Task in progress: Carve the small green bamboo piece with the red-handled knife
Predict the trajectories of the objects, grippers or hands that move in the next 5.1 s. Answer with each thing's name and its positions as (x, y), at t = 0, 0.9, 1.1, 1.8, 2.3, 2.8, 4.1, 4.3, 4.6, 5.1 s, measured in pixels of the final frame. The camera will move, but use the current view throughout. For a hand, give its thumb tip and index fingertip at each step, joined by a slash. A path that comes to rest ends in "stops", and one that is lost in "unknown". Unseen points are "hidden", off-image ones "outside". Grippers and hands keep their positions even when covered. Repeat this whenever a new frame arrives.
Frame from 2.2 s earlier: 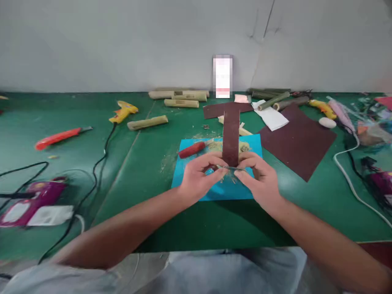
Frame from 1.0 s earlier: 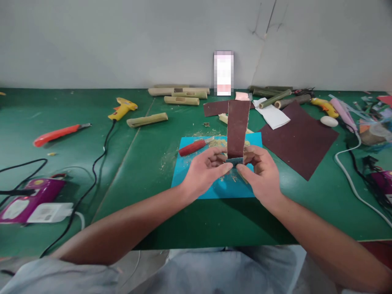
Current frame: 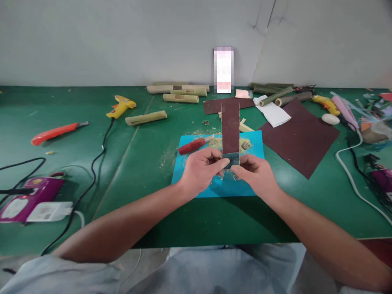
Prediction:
narrow brown sandpaper strip: (230, 131) (235, 137) (233, 144) (233, 139) (231, 139) (226, 139) (219, 135) (219, 133) (217, 135) (223, 147)
left hand: (228, 160)/(221, 165) (237, 167)/(226, 175) (237, 167)/(226, 175) (233, 165)/(223, 177) (229, 163)/(221, 177) (227, 160)/(218, 171) (221, 149)/(214, 163) (223, 155)/(219, 167) (223, 154)/(219, 166) (220, 145)/(215, 136)
right hand: (230, 166)/(237, 170) (233, 165)/(245, 172) (233, 165)/(245, 172) (233, 167)/(244, 173) (233, 167)/(241, 173) (234, 165)/(241, 172) (232, 167)/(238, 172) (241, 156)/(239, 164) (236, 164)/(237, 159) (239, 170)/(235, 155)

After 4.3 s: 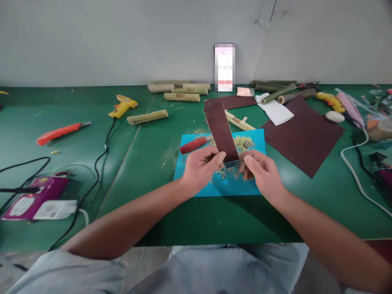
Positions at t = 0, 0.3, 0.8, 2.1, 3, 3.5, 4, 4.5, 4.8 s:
narrow brown sandpaper strip: (220, 131) (218, 133) (224, 145) (238, 150) (234, 150) (214, 141) (211, 142) (209, 145) (195, 124)
left hand: (225, 153)/(221, 166) (225, 153)/(220, 165) (222, 144)/(217, 135) (230, 161)/(234, 154) (228, 148)/(228, 158) (228, 152)/(220, 162) (227, 153)/(221, 168) (227, 153)/(222, 171) (212, 136)/(207, 149)
right hand: (243, 155)/(241, 163) (238, 163)/(239, 157) (241, 168)/(237, 154) (239, 162)/(243, 158) (240, 171)/(246, 171) (232, 169)/(235, 174) (233, 168)/(244, 176) (235, 171)/(247, 176) (243, 155)/(251, 164)

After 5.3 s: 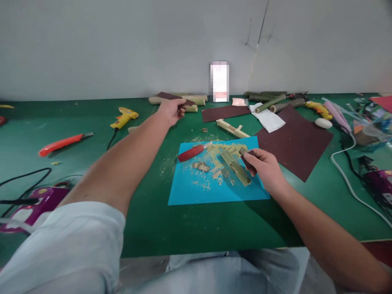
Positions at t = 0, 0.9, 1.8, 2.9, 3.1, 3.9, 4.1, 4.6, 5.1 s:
narrow brown sandpaper strip: (176, 99) (187, 121) stops
small brown sandpaper piece: (250, 154) (241, 165) (234, 162) (236, 161) (236, 162) (236, 165) (234, 163) (216, 150) (219, 156)
left hand: (190, 99)/(187, 106) (242, 168)/(234, 167) (238, 167)/(239, 161) (235, 161)/(237, 167) (235, 162)/(233, 169) (233, 163)/(230, 170) (237, 165)/(240, 162) (222, 152)/(224, 149) (225, 158)/(228, 153)
right hand: (243, 153)/(248, 163) (243, 161)/(242, 160) (238, 164)/(243, 165) (239, 162)/(242, 167) (237, 164)/(241, 168) (240, 163)/(244, 167) (242, 163)/(245, 169) (238, 173)/(244, 174) (239, 173)/(243, 175)

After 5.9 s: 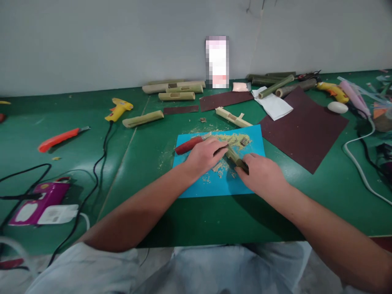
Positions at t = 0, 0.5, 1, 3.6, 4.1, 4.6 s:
small green bamboo piece: (235, 158) (235, 159) (235, 162) (226, 161) (224, 159) (224, 159)
left hand: (226, 149)/(228, 144) (230, 152)/(232, 152) (229, 153)/(231, 154) (218, 157)/(222, 155) (212, 149)/(217, 147) (217, 153)/(221, 151)
right hand: (240, 165)/(245, 168) (240, 166)/(245, 169) (238, 167)/(243, 170) (230, 168)/(235, 169) (228, 170)/(235, 169) (231, 168)/(235, 167)

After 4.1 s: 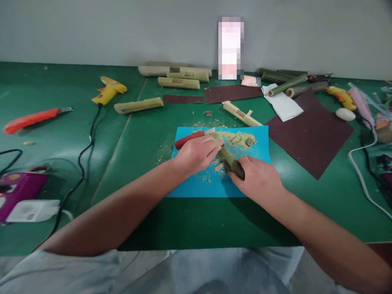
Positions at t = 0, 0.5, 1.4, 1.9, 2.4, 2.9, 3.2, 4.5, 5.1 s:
left hand: (219, 148)/(223, 145) (224, 153)/(227, 150) (224, 157)/(227, 153) (223, 156)/(227, 152) (223, 155)/(224, 153) (223, 156)/(226, 153) (224, 156)/(227, 153) (224, 156)/(227, 153) (222, 153)/(225, 150)

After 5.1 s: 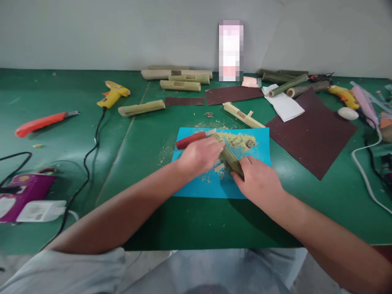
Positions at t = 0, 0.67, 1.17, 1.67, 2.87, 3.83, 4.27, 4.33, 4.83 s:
small brown sandpaper piece: hidden hidden (219, 137) (214, 146) hidden hidden (234, 163) hidden hidden
left hand: (223, 153)/(227, 150) (219, 147)/(223, 146) (218, 134)/(217, 144) (221, 145)/(225, 144) (227, 155)/(227, 157) (226, 154)/(228, 155) (229, 159)/(228, 162) (228, 156)/(228, 159) (227, 155)/(228, 156)

